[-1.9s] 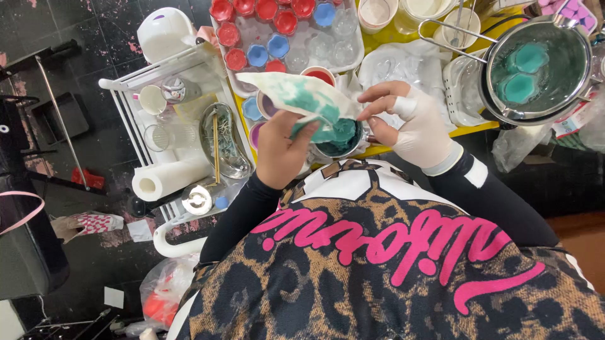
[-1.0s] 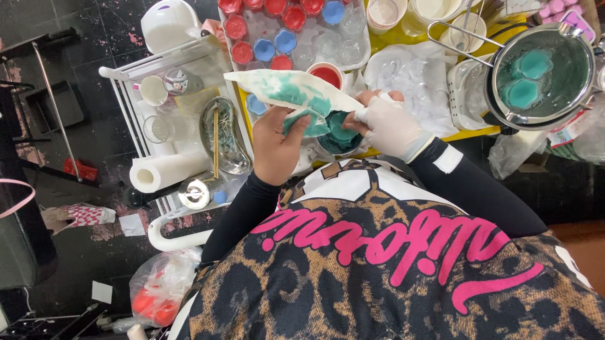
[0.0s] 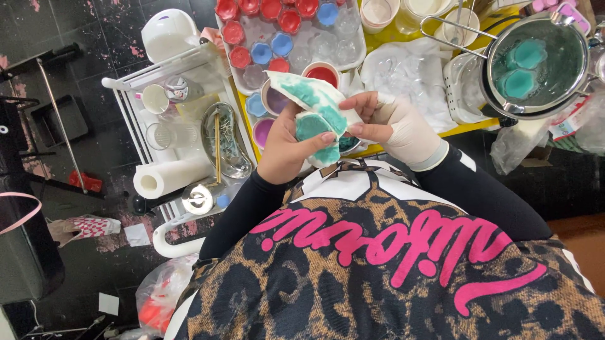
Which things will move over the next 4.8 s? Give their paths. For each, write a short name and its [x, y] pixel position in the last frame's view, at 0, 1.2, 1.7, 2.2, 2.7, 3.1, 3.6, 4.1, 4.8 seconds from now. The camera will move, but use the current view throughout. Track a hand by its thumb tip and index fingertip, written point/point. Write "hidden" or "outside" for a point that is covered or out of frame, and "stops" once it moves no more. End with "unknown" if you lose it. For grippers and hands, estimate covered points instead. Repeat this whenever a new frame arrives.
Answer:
left hand: [329, 137]/[318, 97] [333, 144]/[331, 111] [334, 143]/[332, 113] [330, 137]/[325, 107] [330, 134]/[327, 106] [331, 138]/[332, 124] [329, 135]/[332, 124] [326, 133]/[330, 123] [331, 131]/[336, 119]
right hand: [354, 127]/[343, 107] [353, 137]/[341, 104] [355, 135]/[344, 103] [358, 142]/[350, 107] [350, 131]/[341, 106] [348, 129]/[341, 107] [349, 127]/[343, 106] [345, 126]/[343, 105] [345, 122]/[348, 105]

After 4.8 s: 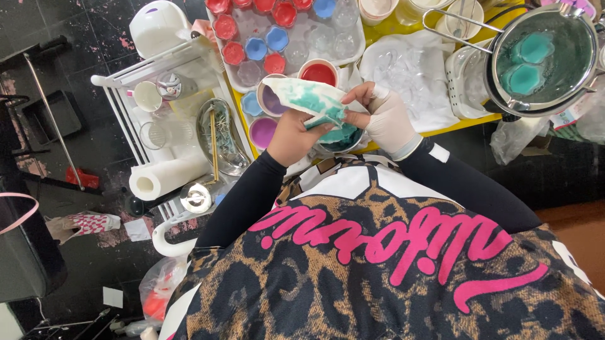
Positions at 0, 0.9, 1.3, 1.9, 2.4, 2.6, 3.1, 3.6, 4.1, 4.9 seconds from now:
white paper towel with teal wax patches: [311, 101] [309, 105] [308, 108] [305, 109] [304, 108] [306, 108] [305, 102] [295, 100] stops
left hand: [330, 128]/[335, 116] [322, 127]/[332, 115] [319, 130]/[331, 114] [328, 129]/[331, 116] [328, 132]/[333, 116] [332, 131]/[336, 115] [327, 129]/[328, 116] [311, 119]/[311, 107] [319, 126]/[321, 114] [315, 112]/[317, 109]
right hand: [344, 119]/[347, 102] [340, 117]/[349, 104] [339, 118]/[349, 106] [336, 123]/[331, 104] [335, 125]/[332, 103] [335, 123]/[332, 111] [345, 124]/[344, 116] [338, 146]/[339, 139] [334, 124]/[324, 108] [342, 138]/[339, 129]

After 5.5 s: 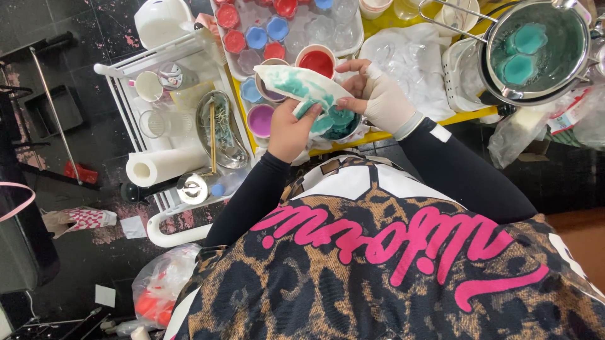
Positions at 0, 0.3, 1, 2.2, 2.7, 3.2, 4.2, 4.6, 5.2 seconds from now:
white paper towel with teal wax patches: [304, 90] [304, 90] [304, 93] [306, 94] [307, 95] [307, 93] [315, 91] [318, 90] [310, 94]
left hand: [319, 107]/[320, 99] [319, 111]/[322, 105] [320, 117]/[325, 113] [322, 122]/[326, 117] [324, 120]/[329, 113] [323, 119]/[328, 112] [324, 119]/[329, 107] [329, 121]/[333, 114] [325, 115]/[329, 110]
right hand: [341, 103]/[340, 71] [338, 105]/[342, 78] [336, 109]/[347, 84] [340, 116]/[346, 94] [340, 117]/[347, 94] [340, 117]/[348, 97] [339, 118]/[342, 95] [340, 121]/[345, 94] [346, 119]/[347, 95]

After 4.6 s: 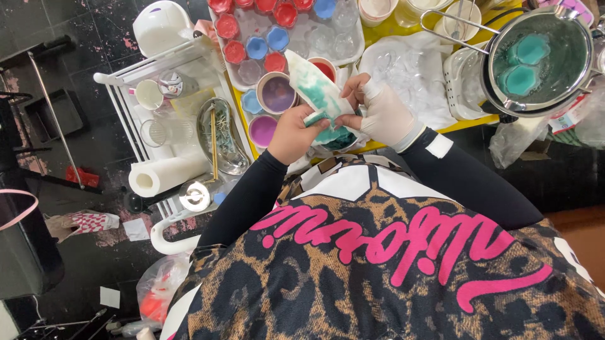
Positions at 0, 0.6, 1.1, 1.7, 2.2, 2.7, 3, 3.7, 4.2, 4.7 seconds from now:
white paper towel with teal wax patches: [318, 93] [310, 96] [311, 99] [312, 100] [314, 99] [313, 103] [309, 101] [308, 107] stops
left hand: [328, 123]/[332, 116] [325, 117]/[329, 112] [323, 117]/[330, 114] [325, 117]/[331, 113] [319, 115]/[322, 107] [327, 118]/[327, 108] [317, 117]/[321, 107] [322, 126]/[324, 115] [320, 135]/[324, 122] [322, 135]/[326, 121]
right hand: [340, 123]/[344, 96] [346, 121]/[346, 97] [344, 126]/[344, 90] [342, 125]/[336, 91] [348, 121]/[342, 92] [345, 120]/[344, 94] [342, 121]/[336, 93] [336, 119]/[334, 91] [336, 127]/[325, 93] [330, 127]/[327, 94]

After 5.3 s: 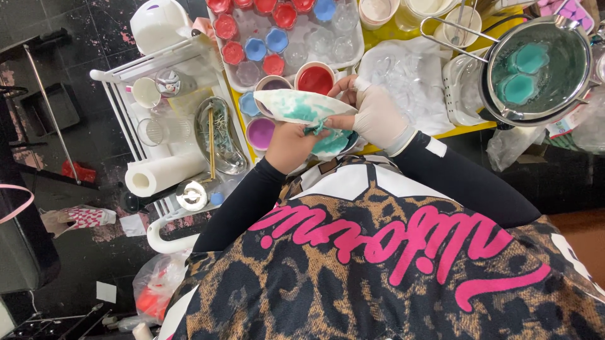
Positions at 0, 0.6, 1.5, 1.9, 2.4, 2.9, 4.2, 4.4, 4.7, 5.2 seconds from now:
white paper towel with teal wax patches: [306, 112] [311, 107] [287, 104] [295, 106] [315, 109] [312, 105] [319, 107] stops
left hand: [326, 134]/[328, 120] [328, 126]/[330, 113] [305, 117]/[305, 106] [310, 122]/[309, 113] [329, 123]/[333, 119] [331, 121]/[335, 112] [339, 122]/[342, 112] stops
right hand: [328, 124]/[330, 96] [344, 117]/[345, 85] [341, 138]/[346, 130] [348, 133]/[351, 125] [347, 122]/[340, 86] [345, 116]/[345, 86] [349, 114]/[340, 84] [346, 114]/[344, 86] [344, 112]/[349, 90] [344, 114]/[342, 89]

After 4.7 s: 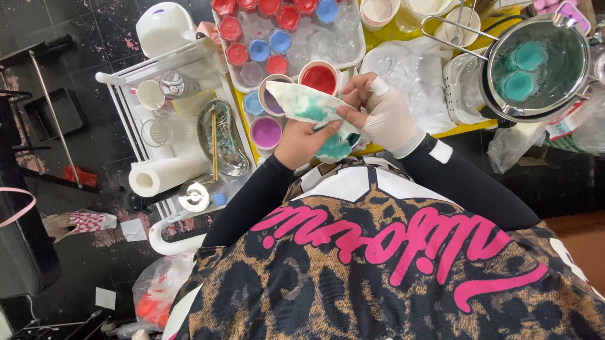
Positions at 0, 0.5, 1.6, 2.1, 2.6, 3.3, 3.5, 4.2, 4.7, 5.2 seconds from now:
white paper towel with teal wax patches: [318, 111] [315, 113] [316, 115] [313, 109] [320, 114] [322, 112] [321, 111] [311, 98] [297, 95] [300, 96]
left hand: [338, 125]/[339, 115] [337, 127]/[339, 117] [340, 129]/[342, 120] [340, 123]/[340, 109] [334, 125]/[333, 110] [326, 118]/[324, 108] [323, 115]/[321, 108] [296, 107]/[314, 104] [285, 104]/[299, 99] [286, 105]/[302, 104]
right hand: [342, 114]/[346, 92] [342, 116]/[339, 91] [338, 114]/[342, 92] [338, 110]/[331, 84] [346, 115]/[341, 93] [352, 120]/[347, 91] [352, 113]/[363, 90] [351, 112]/[363, 84] [349, 131]/[343, 128] [364, 134]/[338, 133]

